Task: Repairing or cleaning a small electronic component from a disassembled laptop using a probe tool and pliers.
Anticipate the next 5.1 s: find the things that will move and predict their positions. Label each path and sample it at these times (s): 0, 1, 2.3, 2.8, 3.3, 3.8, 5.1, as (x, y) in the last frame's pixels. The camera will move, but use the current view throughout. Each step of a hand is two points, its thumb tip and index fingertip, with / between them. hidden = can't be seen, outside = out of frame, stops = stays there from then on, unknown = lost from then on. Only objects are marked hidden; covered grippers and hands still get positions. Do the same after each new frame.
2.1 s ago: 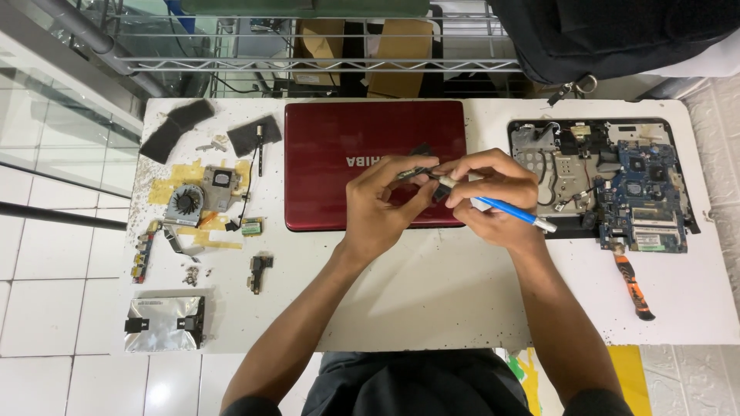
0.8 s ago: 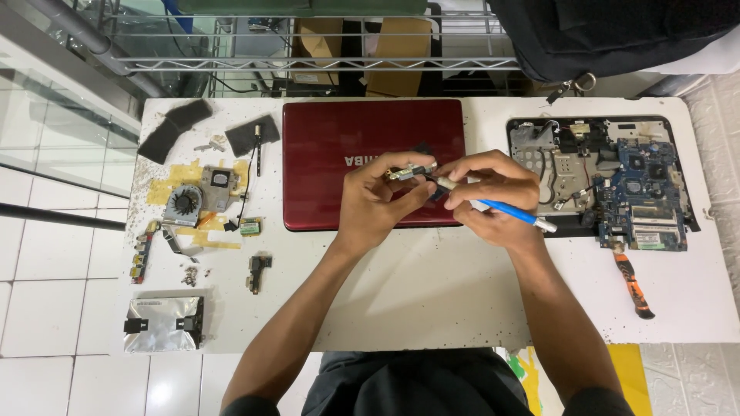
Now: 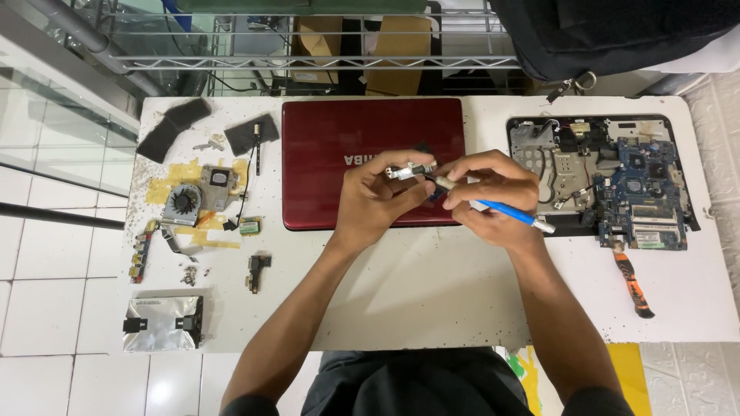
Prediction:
small circuit board with ribbon cable: (407, 172) (410, 174) (410, 171) (414, 173) (410, 174) (395, 158) (387, 160)
blue-handled probe tool: (494, 205) (492, 203) (495, 206) (496, 206) (496, 205) (529, 153) (397, 271)
small black foam pad: (436, 194) (436, 194) (436, 194) (436, 194) (436, 194) (436, 194) (416, 162)
left hand: (434, 189)/(429, 157) (434, 190)/(432, 157) (434, 190)/(426, 157) (434, 192)/(427, 155) (436, 192)/(431, 158) (415, 169)/(412, 143) (404, 170)/(407, 145)
right hand: (451, 191)/(449, 203) (452, 192)/(449, 204) (453, 190)/(451, 202) (457, 191)/(452, 204) (456, 189)/(452, 204) (493, 149)/(473, 159) (427, 160)/(424, 155)

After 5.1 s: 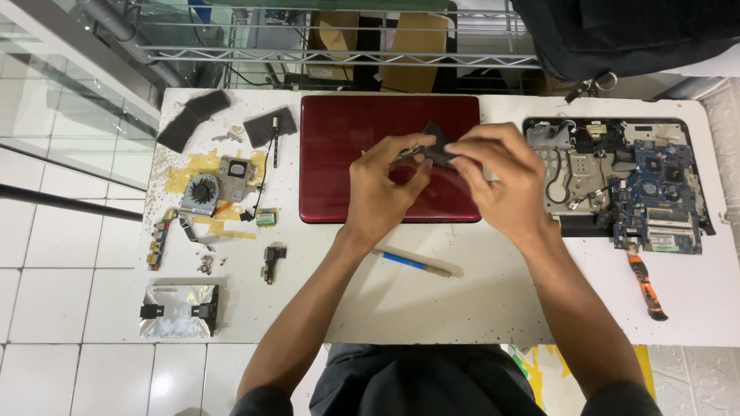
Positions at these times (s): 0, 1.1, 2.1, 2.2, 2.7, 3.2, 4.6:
small circuit board with ribbon cable: (412, 151) (427, 158) (428, 159) (426, 160) (427, 157) (425, 158) (420, 152)
small black foam pad: (443, 154) (467, 165) (468, 170) (467, 169) (469, 171) (471, 171) (506, 135)
left hand: (428, 162)/(433, 136) (438, 171)/(445, 145) (446, 175)/(449, 145) (447, 176)/(449, 145) (451, 174)/(447, 143) (448, 173)/(446, 142) (435, 157)/(441, 134)
right hand: (452, 152)/(449, 147) (460, 154)/(451, 152) (451, 155)/(455, 163) (451, 156)/(446, 158) (463, 154)/(449, 157) (463, 155)/(451, 157) (496, 144)/(501, 132)

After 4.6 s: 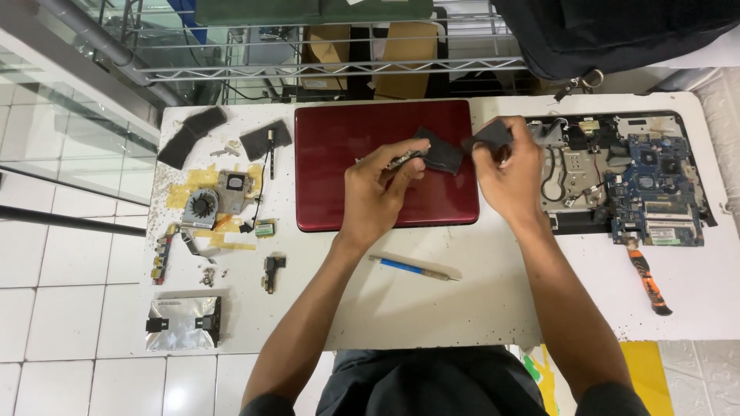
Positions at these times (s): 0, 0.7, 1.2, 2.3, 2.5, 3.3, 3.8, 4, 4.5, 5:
small circuit board with ribbon cable: (406, 158) (404, 139) (443, 159) (432, 166) (434, 171) (426, 177) (430, 186) (432, 187) (434, 189) (433, 206)
blue-handled probe tool: (413, 269) (413, 269) (413, 269) (413, 269) (413, 266) (535, 224) (549, 204) (541, 219) (530, 239) (527, 227)
small black foam pad: (489, 138) (485, 162) stops
left hand: (421, 162)/(424, 141) (404, 148)/(402, 129) (428, 157)/(436, 141) (432, 174)/(432, 151) (437, 175)/(436, 159) (436, 192)/(420, 167) (441, 202)/(427, 177) (441, 203)/(427, 179) (439, 203)/(428, 178) (429, 212)/(423, 201)
right hand: (483, 147)/(487, 135) (476, 126)/(480, 132) (459, 157)/(461, 142) (464, 219)/(465, 230) (423, 278)/(436, 267) (540, 232)/(519, 227) (518, 208)/(554, 192) (503, 213)/(548, 208) (494, 226)/(539, 227) (492, 214)/(527, 211)

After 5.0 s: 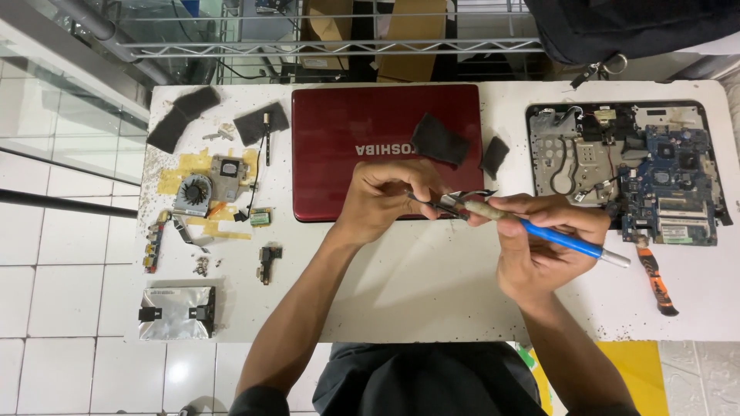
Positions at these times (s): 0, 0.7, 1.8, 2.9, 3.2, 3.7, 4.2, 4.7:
small circuit board with ribbon cable: (438, 206) (439, 223) (426, 205) (432, 198) (431, 197) (425, 192) stops
blue-handled probe tool: (540, 232) (534, 264) (519, 255) (525, 247) (524, 250) (518, 248) stops
left hand: (434, 212)/(427, 200) (430, 219)/(423, 223) (420, 205)/(425, 193) (426, 196)/(430, 183) (427, 196)/(428, 180) (424, 195)/(421, 178) stops
right hand: (503, 218)/(542, 216) (492, 243)/(524, 239) (484, 242)/(501, 244) (486, 226)/(507, 224) (483, 230)/(506, 228) (490, 227)/(511, 220) stops

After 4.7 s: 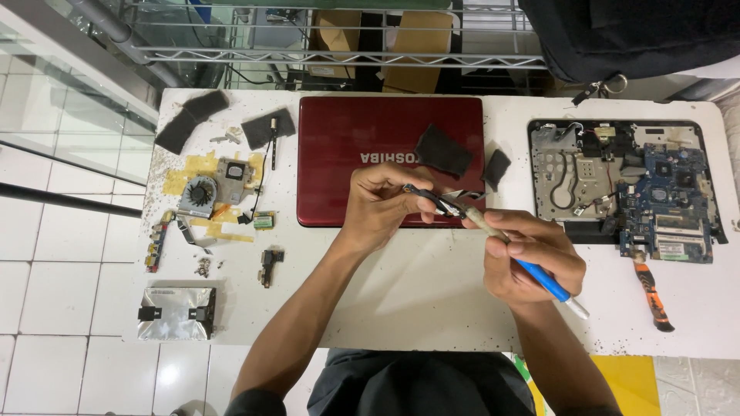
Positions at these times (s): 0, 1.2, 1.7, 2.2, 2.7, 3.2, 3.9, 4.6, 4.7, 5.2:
right hand: (490, 234)/(510, 233) (490, 236)/(510, 232) (482, 241)/(496, 243) (485, 242)/(506, 244) (489, 242)/(507, 242) (491, 241)/(507, 241) (484, 245)/(503, 244) (492, 239)/(499, 234) (488, 242)/(496, 241) (487, 245)/(496, 239)

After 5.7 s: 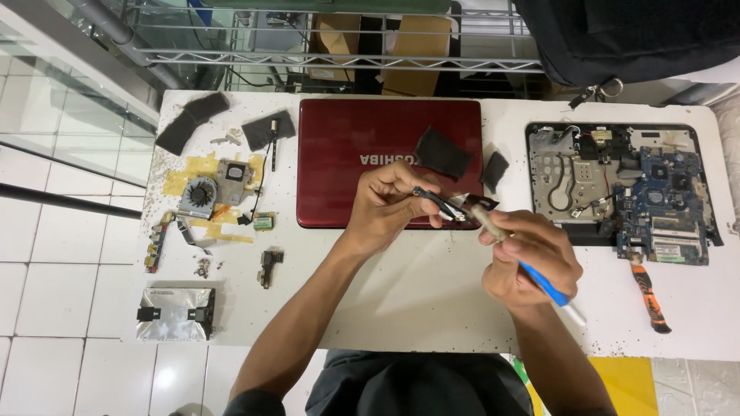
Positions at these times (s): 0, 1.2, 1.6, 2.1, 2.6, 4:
small circuit board with ribbon cable: (439, 203) (475, 186) (463, 183) (437, 169) (453, 184) (446, 214)
blue-handled probe tool: (524, 262) (537, 200) (529, 205) (556, 206) (565, 224) (525, 234)
left hand: (434, 205)/(434, 191) (467, 202)/(463, 211) (475, 201)/(462, 172) (444, 181)/(455, 173) (444, 184)/(456, 178) (446, 200)/(433, 216)
right hand: (503, 249)/(504, 243) (491, 190)/(517, 185) (482, 190)/(509, 188) (608, 227)/(544, 172) (560, 192)/(538, 168) (467, 216)/(485, 201)

